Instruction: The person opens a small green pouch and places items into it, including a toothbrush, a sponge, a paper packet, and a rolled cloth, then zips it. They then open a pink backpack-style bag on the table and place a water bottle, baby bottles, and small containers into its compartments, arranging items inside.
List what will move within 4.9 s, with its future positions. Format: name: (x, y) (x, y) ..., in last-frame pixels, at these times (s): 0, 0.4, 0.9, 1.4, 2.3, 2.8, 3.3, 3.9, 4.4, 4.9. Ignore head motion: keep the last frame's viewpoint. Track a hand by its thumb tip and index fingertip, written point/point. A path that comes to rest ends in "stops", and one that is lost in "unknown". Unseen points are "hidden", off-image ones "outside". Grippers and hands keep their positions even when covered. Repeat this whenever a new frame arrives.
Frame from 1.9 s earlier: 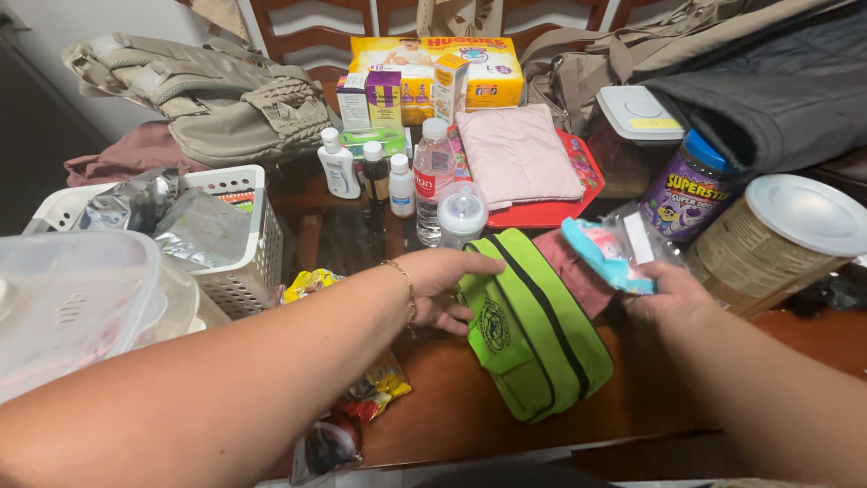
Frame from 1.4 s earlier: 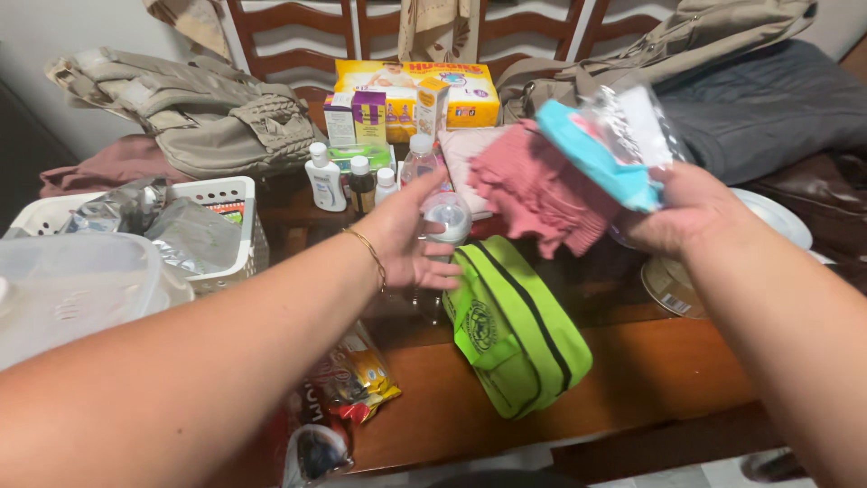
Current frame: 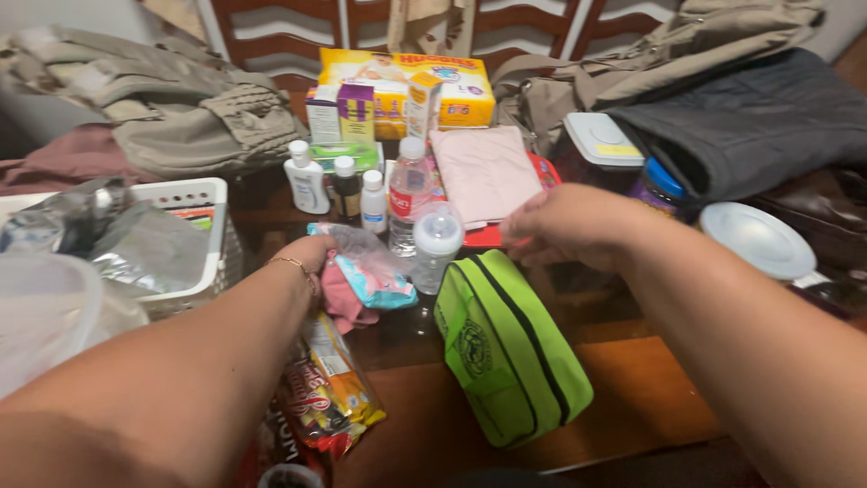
lime green zippered pouch: (511, 346) (511, 346) (519, 349) (554, 321) (571, 206) stops
pink fabric backpack: (65, 159) (65, 159) (65, 159) (65, 159) (65, 159) (65, 159) (65, 159) (65, 159) (65, 159) (11, 180)
left hand: (345, 248)/(362, 267) (331, 227)/(290, 232) (488, 263)/(501, 296) (535, 213)/(563, 257) (610, 164)/(587, 229) (370, 123)/(373, 174) (145, 72)/(198, 125) outside outside outside
right hand: (510, 224)/(503, 233) (522, 278)/(522, 292) (539, 304)/(527, 318) (578, 270)/(562, 287) (658, 166)/(670, 190) (459, 106)/(460, 143) (244, 60)/(257, 108) (9, 73)/(50, 123) outside outside/(8, 142)

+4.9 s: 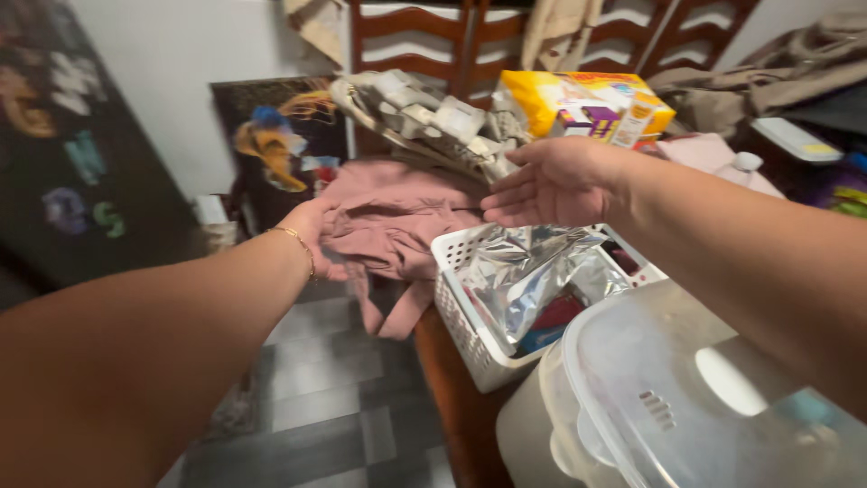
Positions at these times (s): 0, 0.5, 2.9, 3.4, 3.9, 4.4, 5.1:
pink fabric backpack: (397, 224) (393, 220) hidden (848, 294) outside outside outside
left hand: (341, 195)/(360, 210) (345, 201)/(340, 213) unknown
right hand: (510, 153)/(493, 193) (513, 165)/(499, 195) outside outside outside outside outside

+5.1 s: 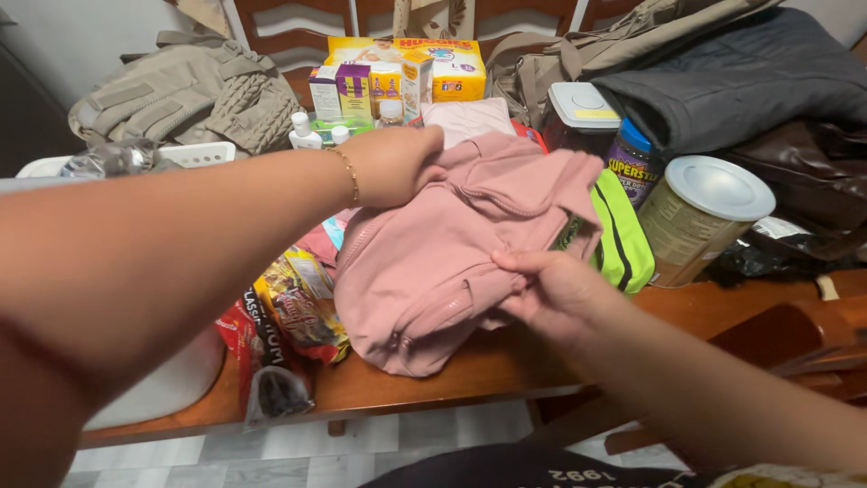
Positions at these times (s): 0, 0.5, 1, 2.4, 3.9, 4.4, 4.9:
pink fabric backpack: (454, 247) (441, 255) (440, 253) (452, 251) (476, 247) (442, 242) (449, 240)
left hand: (442, 178)/(427, 160) (404, 210)/(407, 177) (355, 308)/(372, 268) (353, 245)/(375, 259) (352, 227)/(335, 244) (349, 278)/(346, 298) (378, 289)/(381, 295)
right hand: (502, 254)/(493, 251) (461, 303)/(464, 320) (507, 295)/(518, 318) (514, 213)/(515, 192) (563, 173)/(564, 194) (472, 203)/(480, 184) (460, 221)/(467, 196)

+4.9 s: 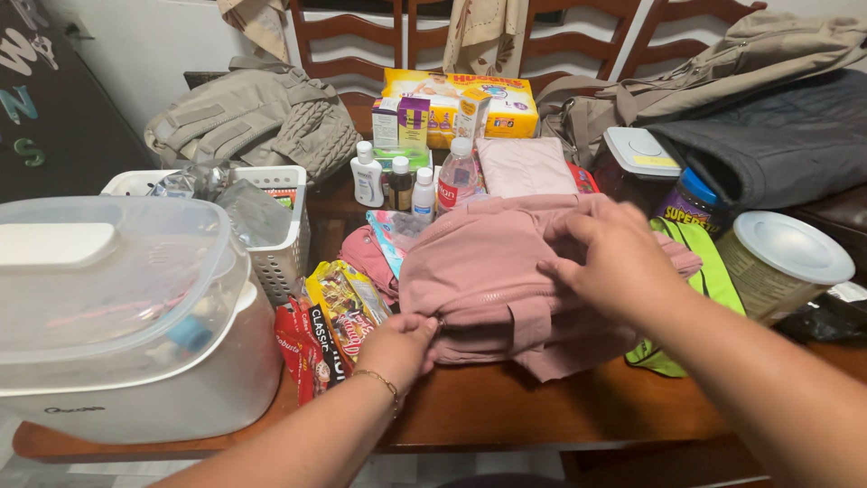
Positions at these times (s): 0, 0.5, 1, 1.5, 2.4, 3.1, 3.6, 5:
pink fabric backpack: (522, 282) (528, 271) (546, 274) (532, 283) (523, 290) (544, 306) (536, 320) (524, 301)
left hand: (437, 323)/(439, 329) (441, 303)/(422, 302) (498, 293)/(482, 289) (476, 298)/(466, 292) (450, 248)/(454, 235) (534, 263)/(551, 251) (489, 265)/(502, 254) (411, 225)/(406, 230)
right hand: (544, 267)/(552, 242) (508, 297)/(503, 280) (496, 301)/(495, 289) (546, 262)/(558, 265) (577, 218)/(583, 223) (557, 220)/(568, 211) (490, 207)/(490, 202) (523, 238)/(532, 230)

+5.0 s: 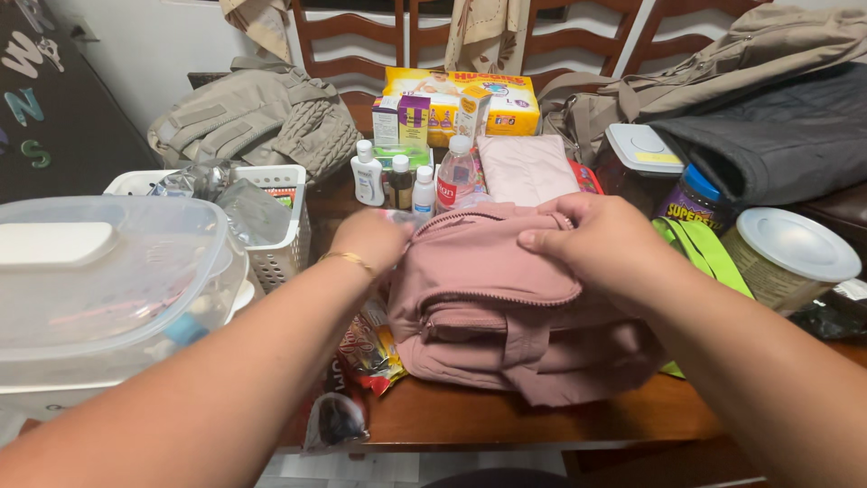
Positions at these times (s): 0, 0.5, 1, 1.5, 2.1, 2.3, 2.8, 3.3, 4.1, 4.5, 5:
pink fabric backpack: (522, 301) (526, 300) (518, 302) (520, 295) (562, 303) (555, 304) (563, 305) (545, 300) (555, 302) (559, 302) (551, 312)
left hand: (410, 225)/(405, 230) (392, 287)/(380, 296) (392, 282)/(384, 290) (432, 262)/(452, 245) (453, 234)/(489, 226) (459, 233)/(481, 231) (550, 319)/(538, 199) (410, 231)/(438, 198) (491, 285)/(487, 288) (487, 296)/(483, 296) (456, 291)/(459, 282)
right hand: (520, 238)/(529, 230) (459, 292)/(433, 279) (489, 211)/(484, 233) (440, 349)/(431, 333) (498, 434)/(487, 380) (509, 443)/(494, 406) (530, 412)/(497, 403) (528, 353)/(500, 350) (492, 352)/(499, 353) (472, 357)/(474, 358) (536, 416)/(535, 407)

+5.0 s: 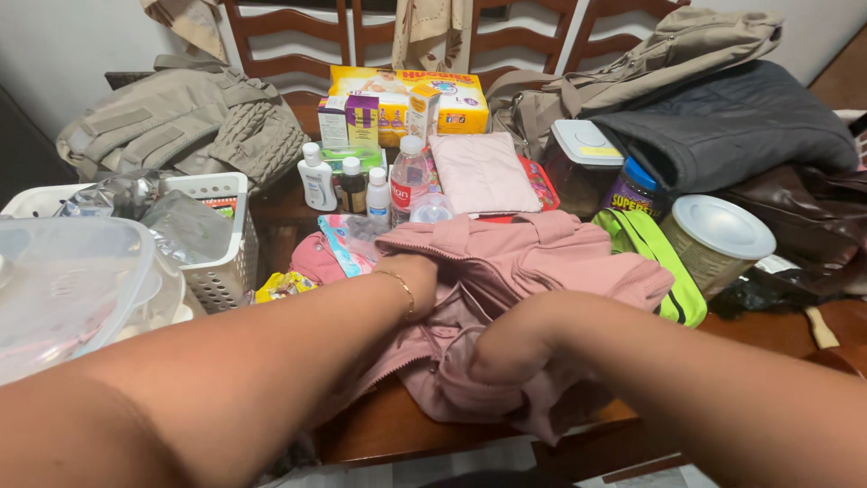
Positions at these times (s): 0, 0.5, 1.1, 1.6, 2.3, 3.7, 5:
clear water bottle with red label: (409, 180) (409, 180) (409, 180) (409, 180) (409, 180) (488, 203) (439, 264)
left hand: (420, 291)/(423, 281) (438, 312)/(426, 298) (438, 360)/(419, 329) (428, 344)/(429, 304) (410, 320)/(420, 292) (388, 257)/(411, 235) (412, 300)/(403, 297)
right hand: (506, 412)/(505, 402) (478, 324)/(455, 309) (435, 295)/(414, 260) (443, 284)/(423, 258) (450, 220)/(435, 227) (531, 148)/(528, 131) (436, 233)/(454, 204)

